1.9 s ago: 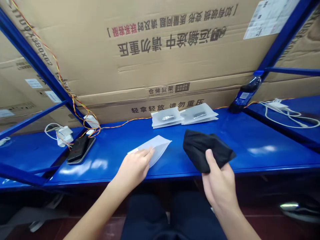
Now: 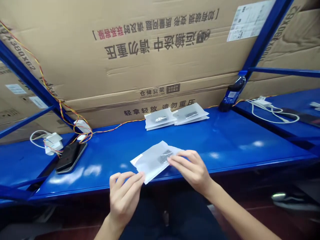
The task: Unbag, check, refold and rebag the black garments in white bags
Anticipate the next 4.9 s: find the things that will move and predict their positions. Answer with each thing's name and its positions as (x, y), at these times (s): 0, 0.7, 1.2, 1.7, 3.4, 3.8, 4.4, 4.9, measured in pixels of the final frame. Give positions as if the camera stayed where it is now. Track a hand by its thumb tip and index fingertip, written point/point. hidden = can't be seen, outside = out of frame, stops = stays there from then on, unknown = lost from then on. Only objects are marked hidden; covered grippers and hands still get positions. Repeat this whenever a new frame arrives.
white translucent bag: (156, 161) (125, 134) (129, 129) stops
white translucent bag: (159, 118) (159, 118) (159, 119) hidden (147, 166) (135, 165) (126, 156) (126, 156)
black garment: hidden hidden hidden hidden (153, 160) (166, 152) (168, 151) (174, 150)
left hand: (139, 177)/(144, 180) (118, 168)/(115, 159) (121, 171)/(122, 161) (120, 168)/(121, 163) (151, 136)/(152, 142) (134, 137)/(135, 140) (157, 149)/(159, 146) (170, 156)/(169, 145)
right hand: (175, 161)/(168, 161) (128, 135)/(123, 130) (152, 119)/(152, 130) unknown

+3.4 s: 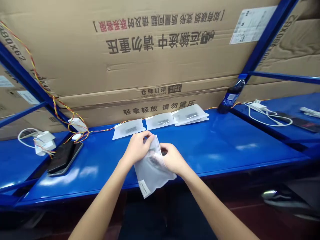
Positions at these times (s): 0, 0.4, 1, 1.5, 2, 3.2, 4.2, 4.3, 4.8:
white translucent bag: (151, 168) (136, 167) (115, 161) stops
black garment: (156, 162) (168, 154) (172, 153) (177, 151) (172, 148) (177, 159) (174, 158) stops
left hand: (153, 136)/(155, 142) (135, 137)/(135, 141) (161, 150)/(164, 147) (172, 158)/(172, 146) (149, 150)/(148, 142) (163, 156)/(163, 157) (161, 133)/(158, 132) (161, 133)/(158, 132) (159, 139)/(161, 140)
right hand: (150, 154)/(157, 156) (173, 148)/(177, 147) (173, 142)/(171, 140) (181, 155)/(187, 141) (202, 139)/(203, 137) (203, 150)/(199, 149) (188, 128)/(188, 126) (188, 128)/(189, 126) (201, 134)/(198, 133)

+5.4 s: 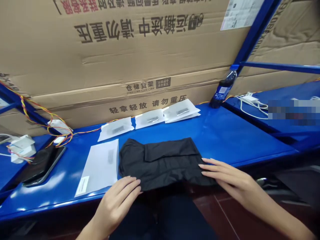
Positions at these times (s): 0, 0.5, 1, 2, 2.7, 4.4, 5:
white translucent bag: (100, 167) (100, 167) (100, 167) (100, 167) (100, 167) (142, 156) (142, 159)
black garment: (164, 163) (165, 153) (163, 152) (156, 157) (146, 157) hidden (154, 162)
left hand: (135, 193)/(142, 192) (137, 145)/(138, 145) (158, 175)/(164, 164) (145, 175)/(150, 171) (118, 165)/(123, 161) (140, 177)/(156, 161) (129, 186)/(138, 186)
right hand: (215, 178)/(201, 175) (192, 145)/(192, 140) (188, 138)/(191, 131) (173, 149)/(180, 155) (138, 170)/(139, 166) unknown

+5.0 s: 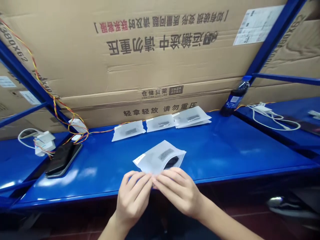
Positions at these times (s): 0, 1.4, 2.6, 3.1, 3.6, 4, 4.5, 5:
white translucent bag: (159, 159) (128, 127) (130, 125) stops
white translucent bag: (161, 123) (161, 123) (162, 157) (156, 161) (151, 163) (152, 166) (128, 166) (125, 166)
black garment: hidden hidden hidden hidden hidden (157, 160) (165, 153) (164, 151)
left hand: (147, 183)/(156, 184) (126, 168)/(124, 159) (143, 133)/(145, 136) (151, 134)/(149, 140) (151, 134)/(148, 141) (155, 137)/(156, 142) (132, 136)/(131, 141) (158, 155)/(160, 149)
right hand: (161, 188)/(153, 184) (128, 132)/(126, 124) (159, 135)/(164, 135) (151, 139)/(162, 142) (159, 151)/(160, 153) (148, 154)/(155, 153) (173, 150)/(176, 145) (162, 146)/(160, 144)

